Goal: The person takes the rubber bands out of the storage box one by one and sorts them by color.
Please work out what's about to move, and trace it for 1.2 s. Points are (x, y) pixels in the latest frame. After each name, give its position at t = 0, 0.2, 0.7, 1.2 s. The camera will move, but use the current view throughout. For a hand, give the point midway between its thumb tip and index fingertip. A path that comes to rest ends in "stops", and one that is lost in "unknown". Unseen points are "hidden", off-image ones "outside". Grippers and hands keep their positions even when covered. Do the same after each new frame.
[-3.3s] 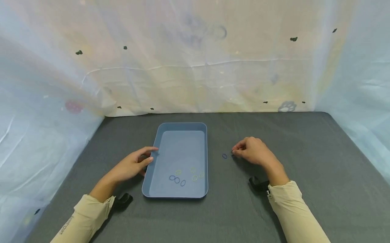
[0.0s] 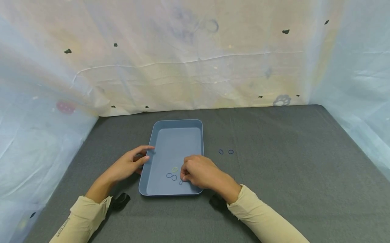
blue rubber band: (181, 182) (181, 182) (185, 177) (195, 164)
right hand: (181, 182) (181, 181) (183, 176) (193, 164)

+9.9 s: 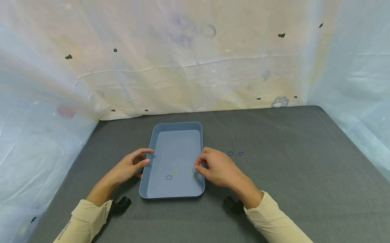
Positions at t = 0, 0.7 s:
blue rubber band: (195, 171) (213, 157)
right hand: (193, 170) (212, 158)

